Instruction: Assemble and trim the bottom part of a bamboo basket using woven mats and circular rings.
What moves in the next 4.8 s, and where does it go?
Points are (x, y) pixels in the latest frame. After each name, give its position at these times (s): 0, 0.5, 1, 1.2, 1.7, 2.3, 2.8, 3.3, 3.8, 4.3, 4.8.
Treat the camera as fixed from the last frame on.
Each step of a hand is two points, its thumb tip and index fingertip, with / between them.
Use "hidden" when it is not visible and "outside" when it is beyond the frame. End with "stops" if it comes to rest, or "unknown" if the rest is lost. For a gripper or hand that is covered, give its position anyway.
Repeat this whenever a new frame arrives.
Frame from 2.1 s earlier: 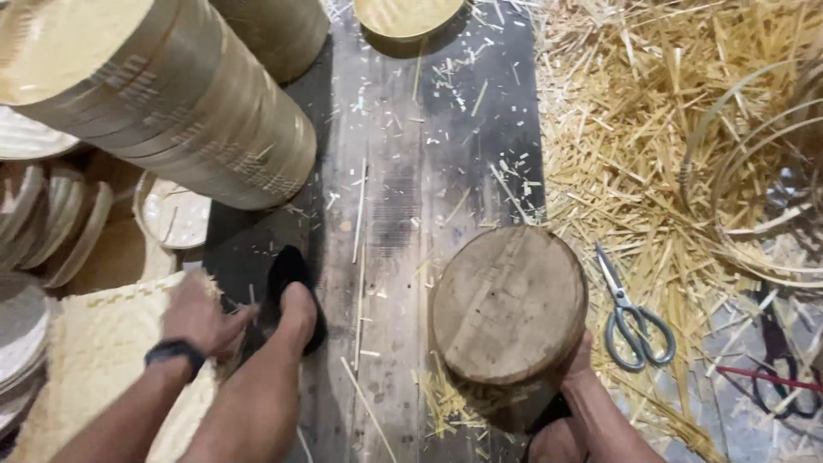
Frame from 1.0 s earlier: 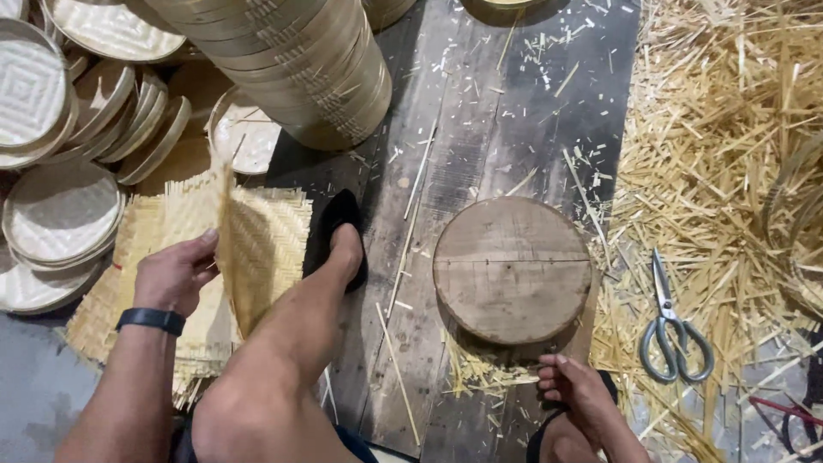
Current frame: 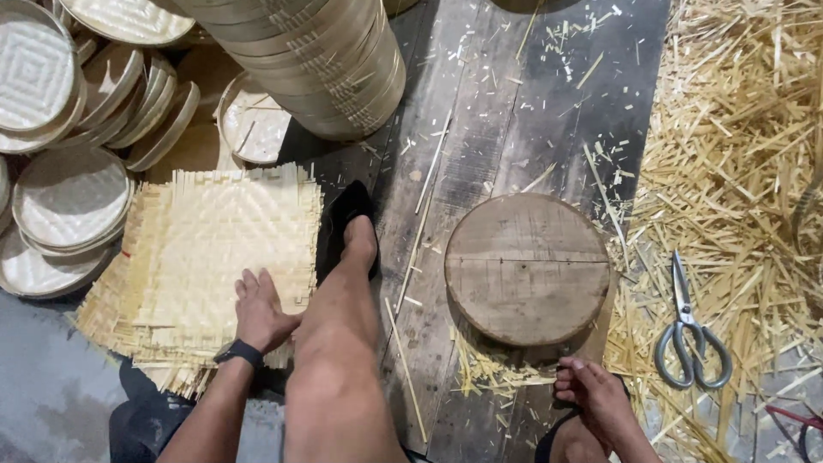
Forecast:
woven bamboo mat: (231, 264) (238, 254) (209, 149) (439, 134) (541, 268) (553, 262) (543, 259) (534, 277) (522, 270) (527, 272) (526, 276)
left hand: (312, 313)/(263, 268) (284, 319)/(268, 327) (159, 231)/(154, 241) (460, 278)/(459, 247) (482, 247)/(462, 221) (493, 257)/(482, 259) (466, 246)/(456, 245) (471, 253)/(451, 247) stops
right hand: (577, 363)/(562, 365) (580, 354)/(564, 356) (582, 348)/(569, 350) (629, 325)/(604, 318) (631, 308)/(634, 302) (543, 301)/(551, 264) (539, 302)/(547, 263) (802, 302)/(821, 293) outside outside outside

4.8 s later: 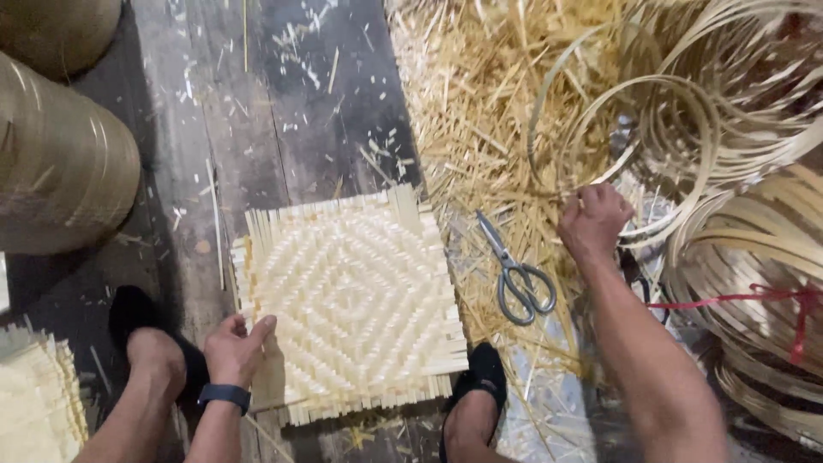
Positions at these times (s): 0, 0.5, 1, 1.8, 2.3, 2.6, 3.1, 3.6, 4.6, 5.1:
woven bamboo mat: (351, 300) (349, 321) (349, 321) (349, 321) (349, 321) (349, 321) (349, 321) (349, 321) (349, 321) (361, 292)
bamboo ring: hidden (575, 354) outside (386, 383) (377, 388) (347, 329) (359, 304) (359, 309) (354, 304) (368, 301)
left hand: (269, 318)/(247, 321) (458, 383)/(441, 332) (318, 400)/(381, 448) (235, 336)/(275, 337) (219, 330)/(232, 360) (216, 333)/(235, 336) (278, 327)/(272, 325) (281, 332)/(272, 324) (283, 274)/(269, 266) (335, 211)/(341, 205)
right hand: (574, 206)/(578, 200) (593, 310)/(556, 280) (396, 411)/(438, 422) (537, 291)/(484, 301) (508, 309)/(489, 279) (469, 291)/(470, 266) (438, 285)/(443, 269) (435, 278)/(442, 267) (397, 309)/(402, 280) (343, 346)/(337, 318)

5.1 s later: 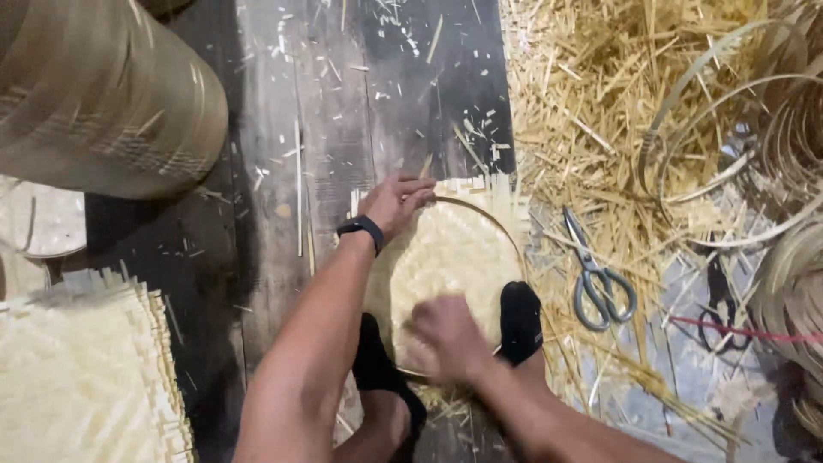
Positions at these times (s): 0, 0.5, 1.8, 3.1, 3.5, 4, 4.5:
woven bamboo mat: (447, 277) (431, 280) (435, 302) hidden hidden hidden hidden
bamboo ring: (447, 286) (431, 285) (433, 299) (446, 321) (449, 326) (444, 315) (445, 334)
grey-handled scissors: (593, 273) (593, 273) (593, 273) (573, 297) (574, 372) (543, 306) (528, 289)
left hand: (427, 186)/(428, 180) (418, 189)/(407, 200) (327, 264)/(351, 266) (472, 269)/(470, 235) (469, 264)/(432, 228) (488, 342)/(439, 275) (480, 369)/(459, 286)
right hand: (417, 328)/(414, 299) (451, 184)/(456, 195) (534, 274)/(520, 285) (581, 345)/(594, 323) (564, 389)/(583, 381) (546, 332)/(568, 322) (540, 309)/(565, 294)

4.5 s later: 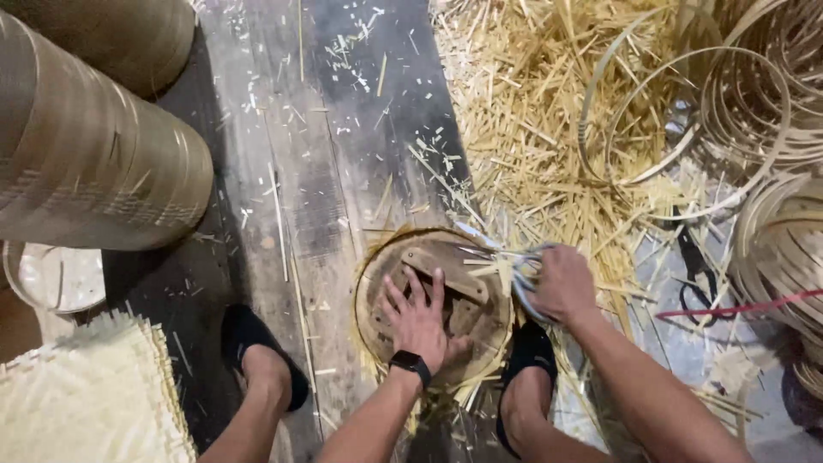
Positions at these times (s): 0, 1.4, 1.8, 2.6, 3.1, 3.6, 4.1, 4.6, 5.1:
round wooden mold: (431, 306) (422, 297) (422, 291) (422, 294) (424, 296) (422, 293) (422, 300) stops
bamboo ring: (431, 309) (422, 298) (422, 293) (422, 297) (424, 297) (422, 295) (422, 301) stops
grey-handled scissors: (512, 260) (501, 251) (500, 243) (512, 259) (498, 248) (502, 251) (502, 252) (491, 251) (486, 247)
left hand: (467, 336)/(434, 262) (461, 334)/(444, 263) (441, 343)/(459, 278) (473, 326)/(438, 274) (462, 345)/(444, 284) (435, 333)/(446, 291) (431, 366)/(446, 306) (470, 299)/(410, 263) (460, 330)/(431, 269)
right hand: (521, 274)/(543, 256) (516, 268)/(534, 255) (516, 272)/(536, 255) (516, 276)/(538, 248) (509, 265)/(536, 243) (514, 274)/(536, 260) (517, 266)/(532, 250) (499, 274)/(526, 250) (501, 265)/(527, 249)

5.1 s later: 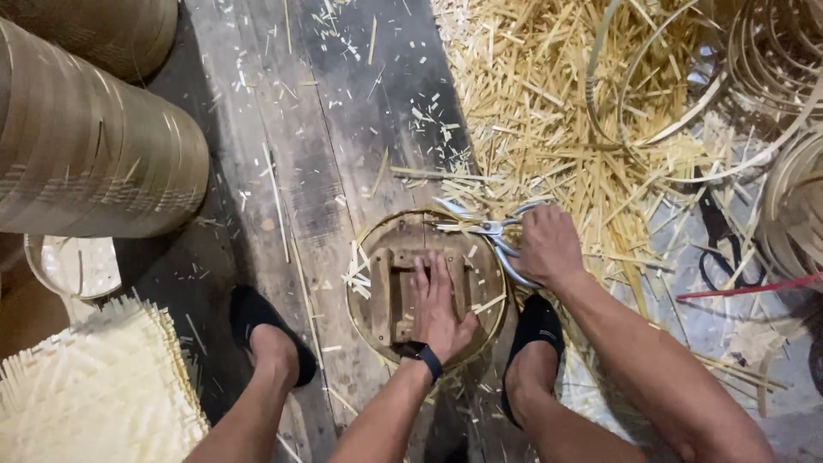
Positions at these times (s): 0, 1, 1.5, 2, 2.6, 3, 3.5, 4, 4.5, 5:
round wooden mold: (426, 289) (424, 292) (431, 297) (423, 310) (426, 304) (421, 302) (414, 301) (417, 275) (417, 260) (479, 279)
bamboo ring: (426, 291) (420, 294) (430, 296) (431, 301) (432, 299) (426, 293) (411, 306) (407, 286) (408, 289) (336, 276)
grey-handled scissors: (494, 230) (510, 239) (578, 246) (565, 254) stops
left hand: (467, 315)/(436, 255) (433, 336)/(463, 282) (426, 229)/(407, 203) (420, 186)/(422, 201) (452, 228)/(435, 220) (354, 258)/(351, 259) (344, 330)/(342, 333) (403, 346)/(396, 346) (400, 322)/(380, 319) (298, 309)/(315, 294)
right hand: (510, 249)/(537, 232) (519, 253)/(535, 242) (581, 283)/(611, 249) (514, 280)/(519, 283) (496, 300)/(506, 311) (500, 314)/(515, 322) (484, 320)/(492, 314) (488, 303)/(493, 300) (428, 311)/(436, 253) (538, 247)/(499, 239)

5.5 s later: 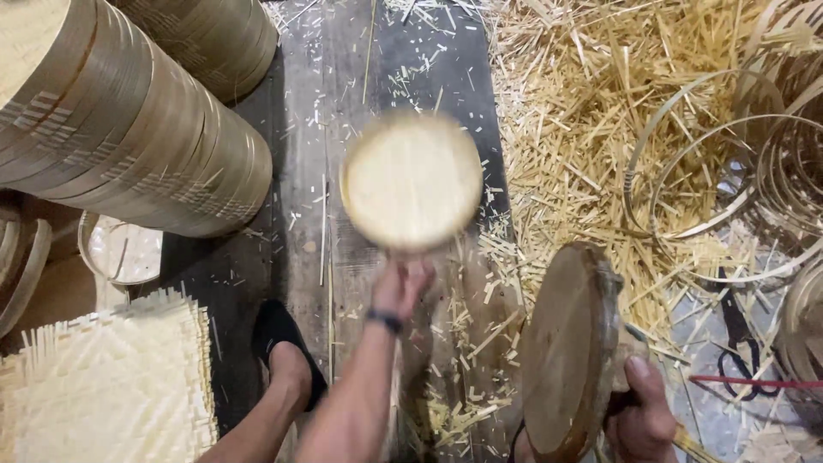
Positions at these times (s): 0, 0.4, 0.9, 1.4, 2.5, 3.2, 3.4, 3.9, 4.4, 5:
round wooden mold: (568, 350) (497, 312) (459, 302) (438, 301) hidden hidden hidden hidden hidden hidden
woven bamboo mat: (411, 180) (382, 73) stops
bamboo ring: (411, 180) (382, 76) stops
woven bamboo mat: (109, 386) (109, 386) (72, 373) outside (433, 299) (443, 294) (447, 294) (441, 303) (400, 300) (81, 390)
woven bamboo mat: hidden hidden hidden hidden hidden hidden hidden hidden (471, 303) (450, 302)
left hand: (401, 254)/(405, 257) (280, 316)/(246, 268) unknown
right hand: (640, 365)/(601, 334) (567, 302)/(535, 300) (522, 328)/(517, 329) (534, 328)/(517, 333) (530, 310)/(532, 317) (538, 296)/(526, 302) (548, 295)/(525, 290) (529, 323)/(526, 327) (537, 314)/(529, 314) (521, 306)/(529, 300)

